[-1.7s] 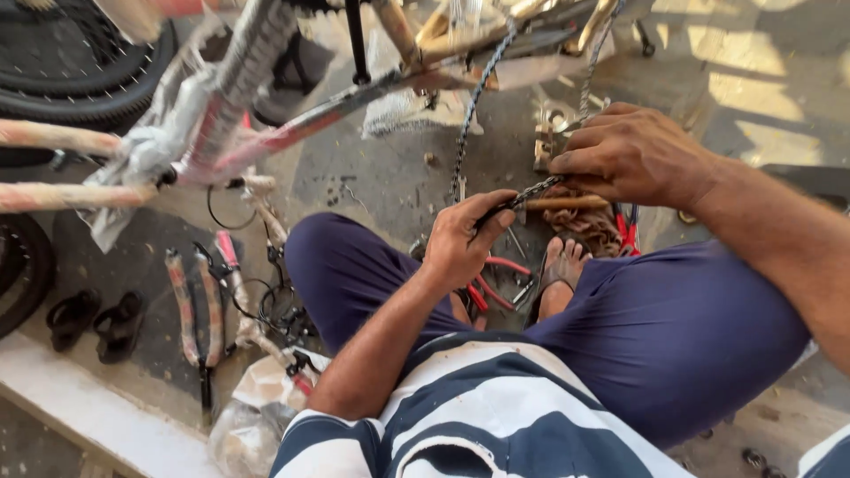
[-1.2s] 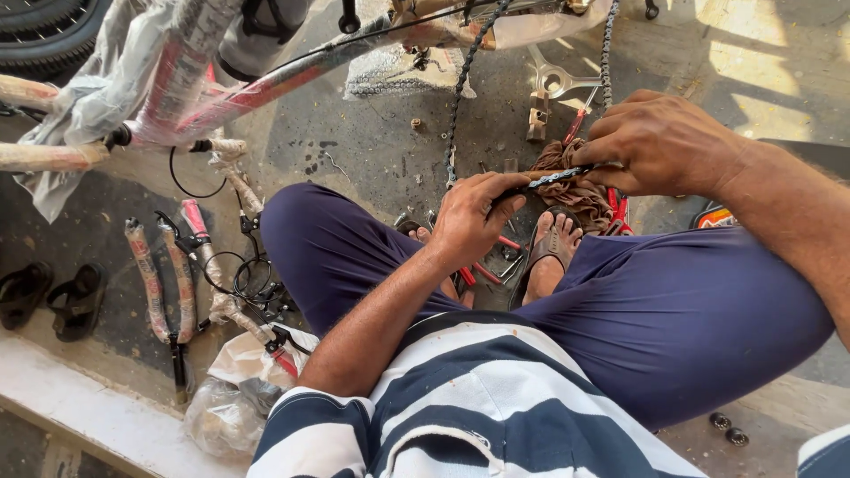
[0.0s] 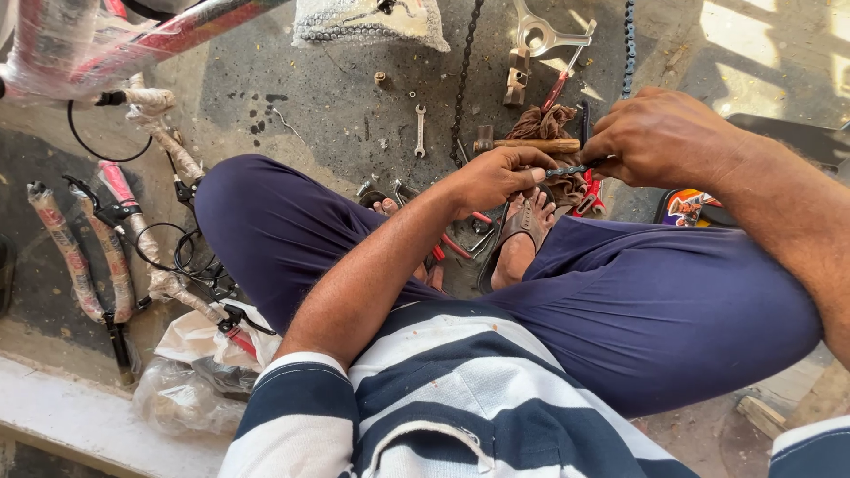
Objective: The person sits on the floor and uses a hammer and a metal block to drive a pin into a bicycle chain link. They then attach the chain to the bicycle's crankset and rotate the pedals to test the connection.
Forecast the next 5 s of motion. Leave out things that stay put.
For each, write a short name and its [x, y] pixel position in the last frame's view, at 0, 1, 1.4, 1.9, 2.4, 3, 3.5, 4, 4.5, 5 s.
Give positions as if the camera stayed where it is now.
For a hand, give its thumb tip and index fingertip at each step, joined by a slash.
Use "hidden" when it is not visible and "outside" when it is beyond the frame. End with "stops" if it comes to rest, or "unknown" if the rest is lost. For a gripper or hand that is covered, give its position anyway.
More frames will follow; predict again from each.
bicycle chain: [566, 171] [528, 132] [519, 110] [515, 110] [514, 111] [516, 115] [515, 120] [507, 116] [506, 117] [514, 124]
wooden-handled hammer: [529, 145] [529, 145] [529, 145] [529, 145] [529, 145] [529, 145] [518, 165] [548, 113] [543, 119] [541, 122]
left hand: [545, 174]/[557, 174] [520, 141]/[518, 139] [505, 107]/[504, 104] [503, 105]/[503, 105] [503, 108]/[504, 109] [500, 111]/[505, 112] [500, 110]/[503, 111] [498, 112]/[504, 112] [498, 115]/[502, 116] [505, 125]/[504, 122]
right hand: [598, 179]/[582, 158] [548, 140]/[544, 129] [535, 115]/[539, 108] [530, 116]/[534, 111] [527, 118]/[533, 115] [527, 121]/[533, 116] [507, 186]/[516, 173] [539, 131]/[544, 120] [536, 130]/[542, 124] [530, 138]/[546, 124]

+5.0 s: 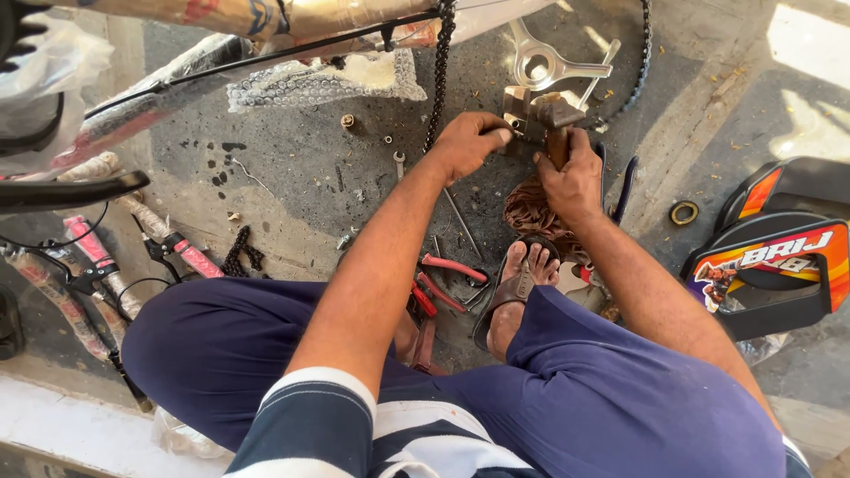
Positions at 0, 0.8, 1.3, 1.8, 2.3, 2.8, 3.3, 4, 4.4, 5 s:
bicycle chain: [521, 133] [525, 146] [517, 170] [528, 238] [537, 217] [530, 151] [550, 144] [549, 146] [546, 148] [543, 142]
wooden-handled hammer: [556, 130] [566, 132] [549, 184] [548, 214] [555, 236] [555, 236] [555, 236] [555, 236] [559, 242] [658, 189]
left hand: [508, 138]/[510, 128] [511, 151]/[514, 138] [503, 172]/[501, 161] [529, 232]/[522, 223] [519, 210]/[524, 200] [518, 157]/[519, 145] [530, 137]/[522, 133] [528, 136]/[521, 133] [528, 143]/[522, 139] [524, 140]/[522, 132]
right hand: [540, 153]/[561, 133] [544, 155]/[564, 137] [542, 197]/[558, 183] [529, 246]/[535, 218] [557, 247]/[555, 230] [566, 149]/[552, 135] [575, 166]/[574, 155] [570, 173]/[574, 160] [558, 253]/[573, 233] [637, 198]/[636, 178]

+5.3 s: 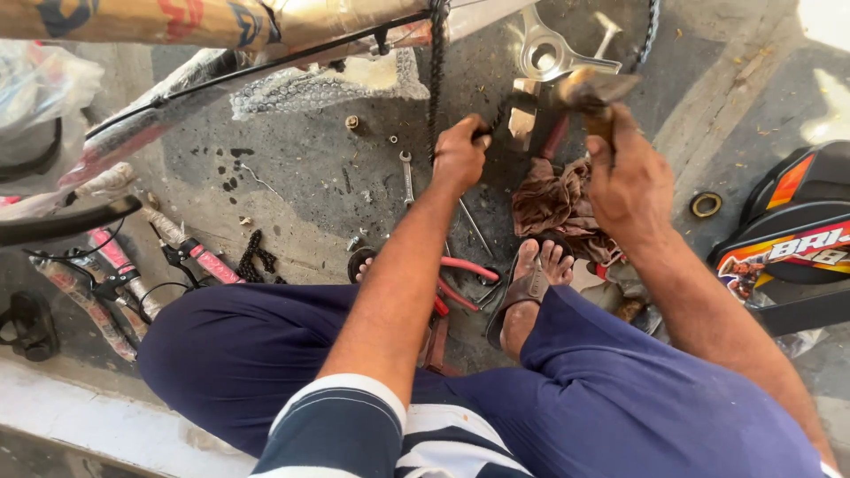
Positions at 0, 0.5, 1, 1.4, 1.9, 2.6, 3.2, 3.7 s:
bicycle chain: [499, 117] [498, 118] [524, 188] [550, 213] outside hidden [201, 435] hidden
wooden-handled hammer: [598, 112] [536, 201] [549, 244] stops
black bicycle crankset: outside outside outside outside outside outside outside [213, 189]
left hand: [491, 133]/[488, 123] [483, 137]/[484, 124] [515, 194]/[516, 176] [550, 219]/[543, 207] [571, 244]/[535, 214] outside [90, 412]/[44, 410] outside
right hand: [591, 127]/[606, 99] [543, 222]/[549, 194] [552, 166]/[536, 147] [579, 208]/[577, 198] outside unknown

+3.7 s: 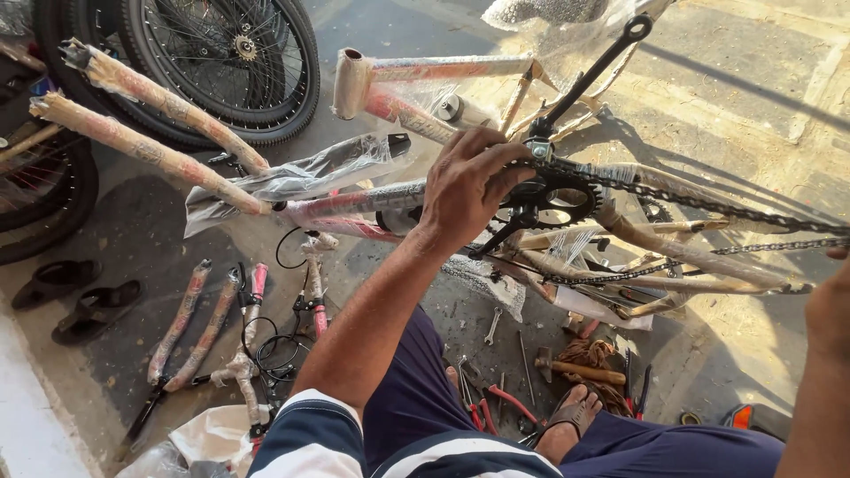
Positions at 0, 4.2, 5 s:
bicycle chain: [677, 200] [647, 203] [625, 229]
black bicycle crankset: [542, 194] [519, 181] [454, 199]
left hand: [532, 173]/[524, 148] [493, 219]/[500, 211] [464, 220]/[430, 157]

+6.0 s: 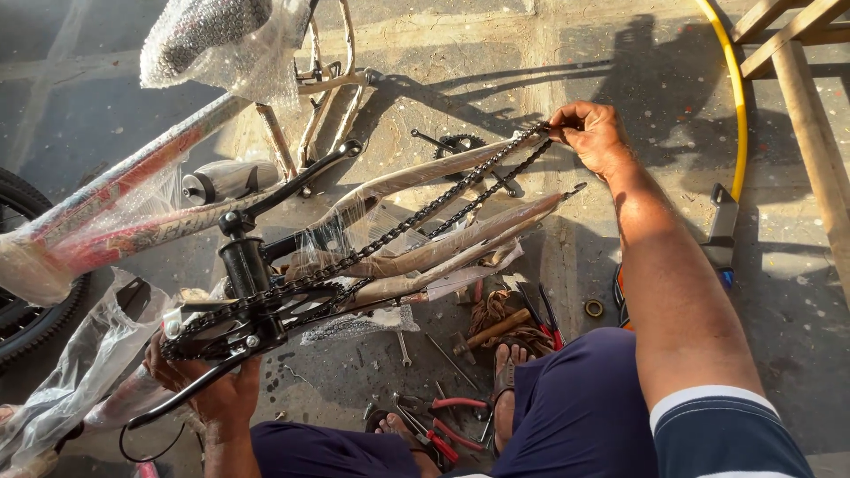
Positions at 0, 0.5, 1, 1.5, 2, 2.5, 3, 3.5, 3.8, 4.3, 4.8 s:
bicycle chain: [412, 220] [401, 217] [401, 217] [410, 214] [416, 225] [413, 225] [405, 220] [379, 233] [310, 295] stops
black bicycle crankset: [255, 320] [259, 308] [257, 307] [253, 304] [244, 309] [236, 309] [246, 295] [291, 274] [290, 251] [317, 259] [317, 259]
left hand: [261, 343]/[175, 327] [262, 339]/[185, 317] [263, 339]/[172, 320] [262, 336]/[176, 318] [264, 334]/[175, 324] [264, 328]/[177, 319] [270, 327]/[193, 308] [266, 347]/[185, 344] [232, 349]/[249, 339] [212, 352]/[246, 357] [218, 342]/[255, 354]
right hand: [552, 131]/[551, 122] [545, 134]/[540, 118] [546, 137]/[543, 124] [558, 135]/[554, 124] [586, 158]/[574, 152] [578, 175]/[568, 163] [592, 166]/[576, 148] [516, 177]/[518, 169] [399, 309]/[387, 292] [398, 370]/[383, 355] [409, 370]/[393, 354]

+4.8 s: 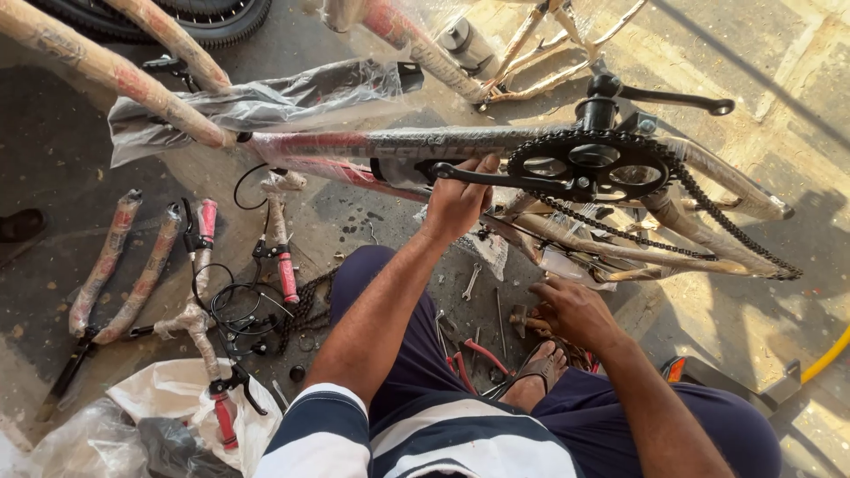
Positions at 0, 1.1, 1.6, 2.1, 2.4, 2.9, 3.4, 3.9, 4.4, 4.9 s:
left hand: [488, 159]/[486, 192] [486, 167]/[493, 195] [502, 169]/[501, 203] [505, 171]/[506, 204] [509, 173]/[513, 198] [513, 182]/[518, 201] [515, 184]/[519, 205] [513, 173]/[517, 202] [513, 176]/[515, 203] [517, 177]/[516, 210]
right hand: [537, 308]/[531, 286] [538, 319]/[534, 291] [556, 297]/[551, 275] [664, 148]/[650, 150] [692, 142]/[658, 148] [686, 157]/[662, 159] [688, 169]/[663, 163] [690, 158]/[682, 159] [687, 172]/[684, 160] [684, 179]/[701, 174]

